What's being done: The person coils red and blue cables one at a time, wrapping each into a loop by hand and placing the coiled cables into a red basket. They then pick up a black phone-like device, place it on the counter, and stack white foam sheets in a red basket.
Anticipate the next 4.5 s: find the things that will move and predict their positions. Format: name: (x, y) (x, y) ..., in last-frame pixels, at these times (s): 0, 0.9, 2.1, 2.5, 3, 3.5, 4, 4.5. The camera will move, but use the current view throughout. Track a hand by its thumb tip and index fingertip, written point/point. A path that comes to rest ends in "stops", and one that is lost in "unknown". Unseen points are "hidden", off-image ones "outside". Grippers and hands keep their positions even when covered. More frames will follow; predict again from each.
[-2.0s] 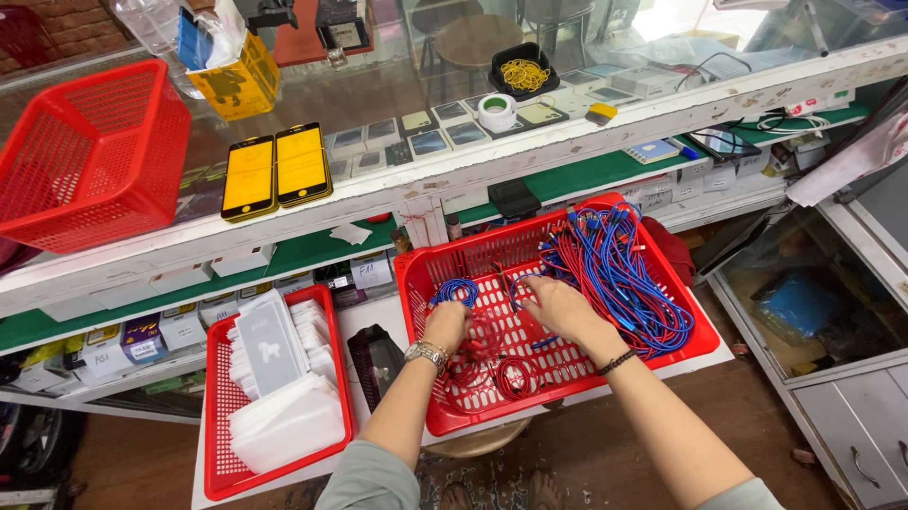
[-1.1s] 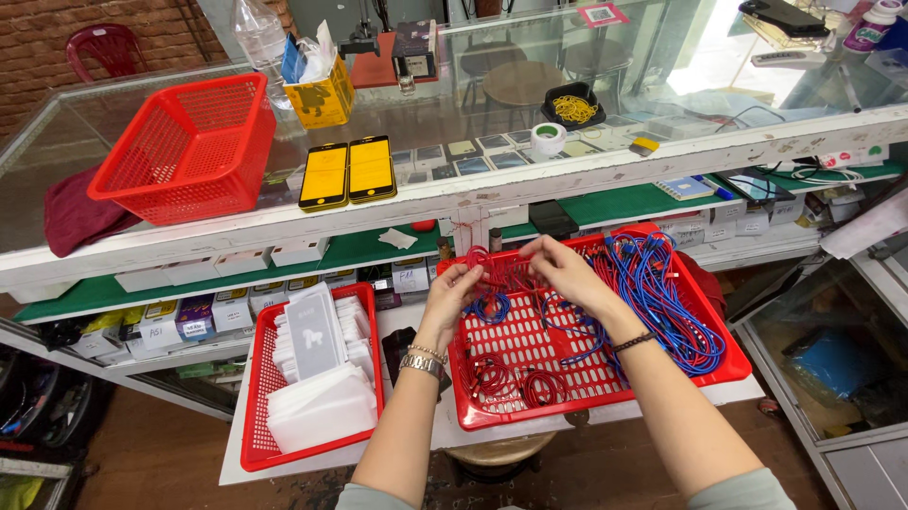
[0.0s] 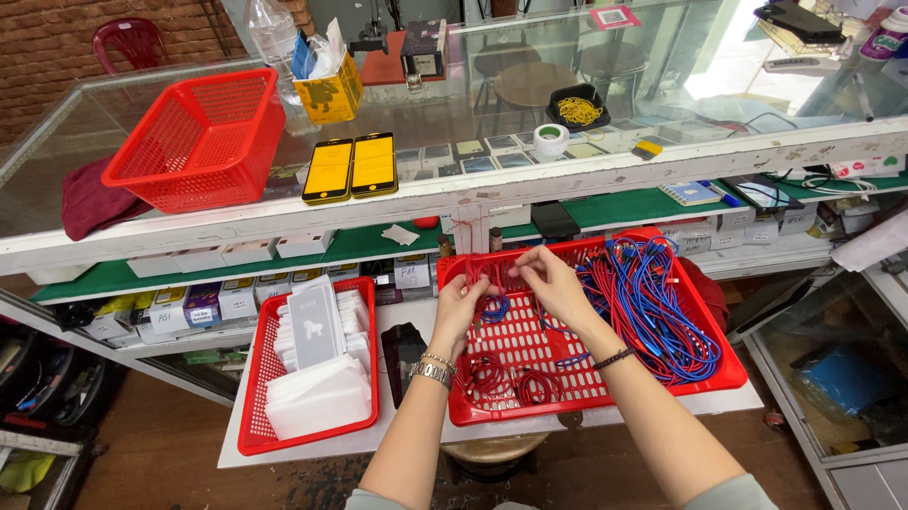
red cable: (491, 275) (539, 271) (487, 271) (531, 220) (518, 261) (583, 273) (566, 280) (487, 285)
left hand: (486, 278)/(487, 279) (491, 281)/(474, 265) (483, 237)/(490, 260) (486, 300)/(492, 325) (477, 245)/(510, 244) (449, 255)/(454, 254) (384, 253)/(400, 262) (489, 246)/(507, 244)
right hand: (518, 274)/(517, 266) (550, 221)/(545, 236) (494, 248)/(492, 253) (583, 156)/(565, 165) (544, 240)/(540, 257) (757, 235)/(740, 231) (761, 273)/(763, 271) (569, 225)/(558, 235)

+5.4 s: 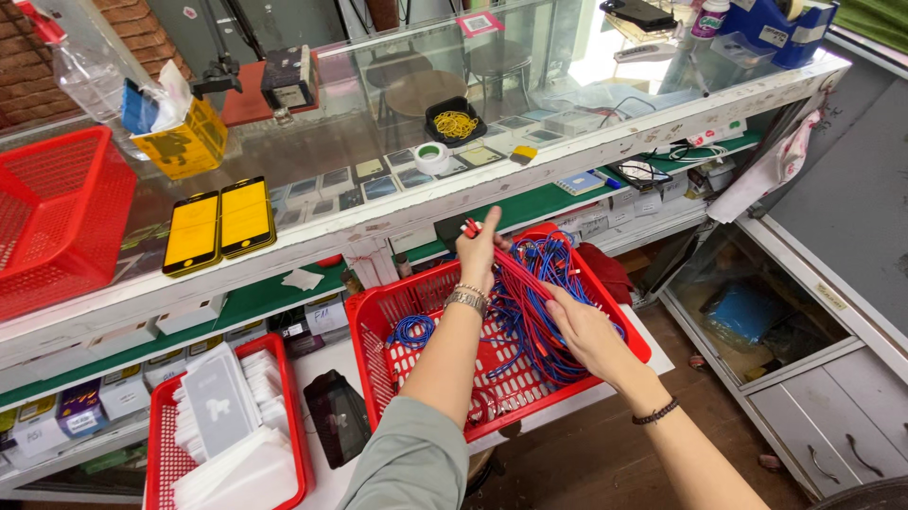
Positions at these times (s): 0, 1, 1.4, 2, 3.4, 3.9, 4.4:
blue cable: (413, 331) (413, 331) (423, 332) (419, 306) (474, 275) (395, 285) (392, 308)
left hand: (496, 212)/(492, 232) (400, 313)/(399, 307) (397, 343)/(401, 335) (410, 308)/(416, 302) (478, 294)/(464, 270) (363, 283)/(379, 284) (364, 272)/(374, 273)
right hand: (551, 306)/(544, 285) (483, 312)/(485, 282) (439, 365)/(424, 354) (437, 276)/(429, 271) (468, 223)/(449, 245) (520, 211)/(509, 221) (393, 287)/(398, 295)

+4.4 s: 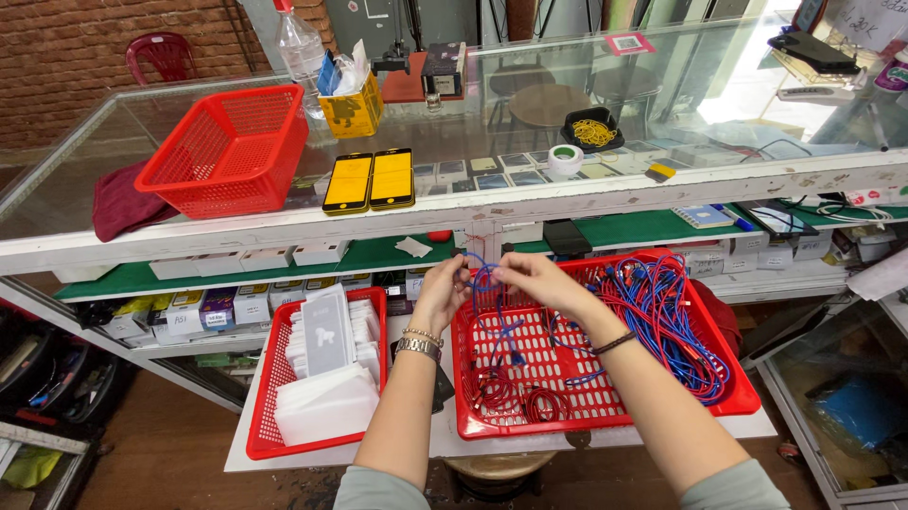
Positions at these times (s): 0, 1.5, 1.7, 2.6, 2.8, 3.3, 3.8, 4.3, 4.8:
blue cable: (490, 290) (578, 272) (591, 267) (612, 269) (595, 261) (491, 291) (503, 305) (468, 302) (446, 299)
left hand: (463, 255)/(471, 259) (516, 311)/(513, 326) (489, 319)/(490, 334) (456, 294)/(459, 307) (435, 278)/(426, 295) (472, 275)/(468, 291) (432, 264)/(461, 304) (419, 244)/(431, 245) (269, 277)/(276, 273)
right hand: (494, 273)/(495, 282) (705, 199)/(693, 206) (759, 204)/(744, 202) (829, 240)/(818, 246) (819, 234)/(809, 235) (487, 285)/(488, 235) (475, 268)/(479, 278) (485, 309)/(476, 311) (593, 305)/(574, 308)

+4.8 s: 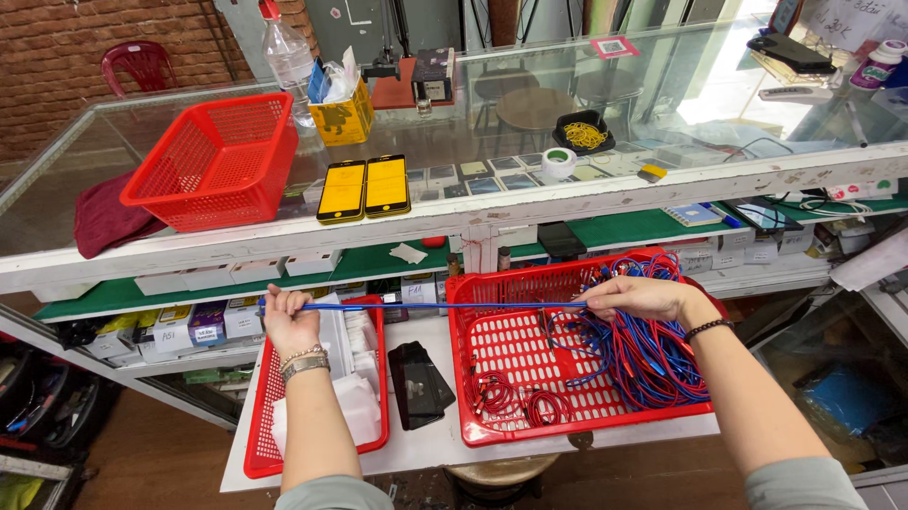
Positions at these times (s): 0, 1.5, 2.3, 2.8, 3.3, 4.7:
blue cable: (443, 305) (629, 317) hidden hidden hidden hidden
red cable: (546, 408) (546, 408) (546, 408) (540, 384) (531, 298) (538, 298)
left hand: (260, 288)/(268, 284) (629, 291)/(610, 297) (501, 346)/(500, 346) (493, 339)/(495, 337) (509, 298)/(519, 298) (517, 307)/(517, 300)
right hand: (590, 305)/(571, 309) (655, 343)/(659, 319) (593, 342)/(584, 317) (533, 386)/(534, 372) (559, 285)/(560, 277) (530, 279)/(523, 280)

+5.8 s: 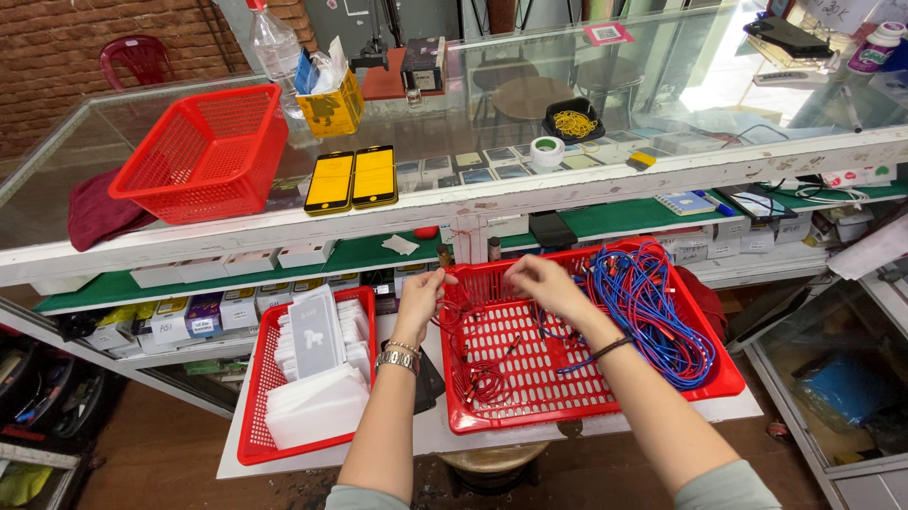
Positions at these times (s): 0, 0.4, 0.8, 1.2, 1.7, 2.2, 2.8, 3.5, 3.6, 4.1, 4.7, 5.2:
red cable: (457, 302) (438, 306) (490, 277) (474, 298) (500, 273) (562, 268) (566, 292) (597, 302) (591, 301) (550, 271) (606, 280) (627, 315)
left hand: (443, 270)/(456, 284) (416, 271)/(427, 286) (420, 276)/(425, 291) (472, 277)/(483, 277) (496, 264)/(495, 240) (522, 327)/(518, 325) (542, 273)/(583, 290) (442, 260)/(454, 260) (432, 260)/(446, 255) (557, 263)/(570, 264) (586, 236)/(596, 245) (512, 298)/(507, 303)
right hand: (513, 276)/(509, 276) (488, 296)/(486, 292) (623, 237)/(609, 244) (499, 293)/(489, 284) (511, 239)/(508, 258) (634, 171)/(622, 192) (627, 221)/(615, 236) (824, 308)/(812, 313) (803, 311)/(798, 317) (563, 234)/(549, 242) (621, 319)/(629, 280) (641, 330)/(651, 305)

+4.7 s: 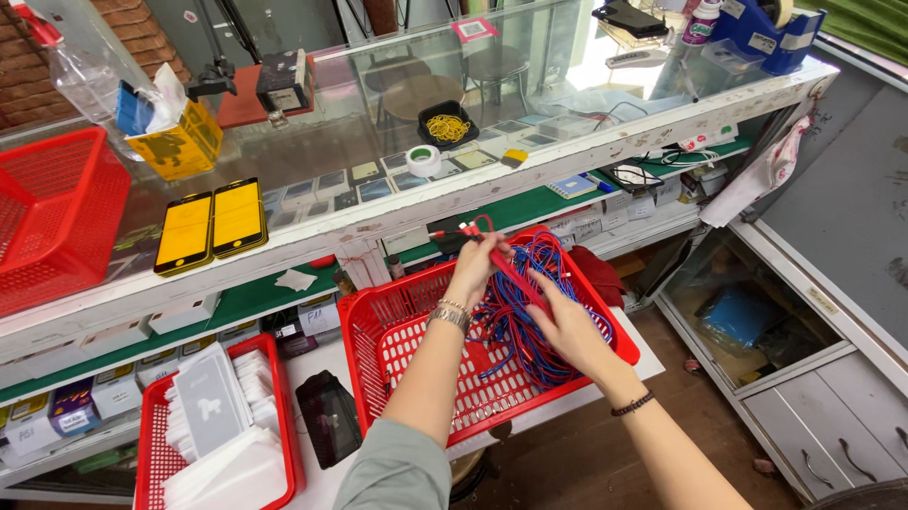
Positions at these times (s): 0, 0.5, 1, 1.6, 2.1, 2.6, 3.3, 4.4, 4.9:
red cable: (514, 273) (541, 301) hidden hidden hidden hidden hidden hidden hidden
red cable: (412, 405) (412, 405) (425, 404) (401, 327) (390, 306) (401, 292) (389, 313) (452, 314) (455, 305)
left hand: (490, 232)/(502, 238) (434, 306)/(432, 311) (427, 391)/(428, 375) (405, 325)/(413, 325) (405, 358)/(390, 321) (395, 307)/(405, 310) (402, 287)/(417, 282) (400, 306)/(419, 296) (359, 319)/(371, 319)
right hand: (531, 310)/(531, 271) (556, 313)/(560, 287) (513, 305)/(526, 269) (457, 307)/(453, 308) (428, 269)/(435, 275) (454, 251)/(451, 260) (428, 323)/(425, 321) (524, 306)/(510, 302) (575, 248)/(567, 255)

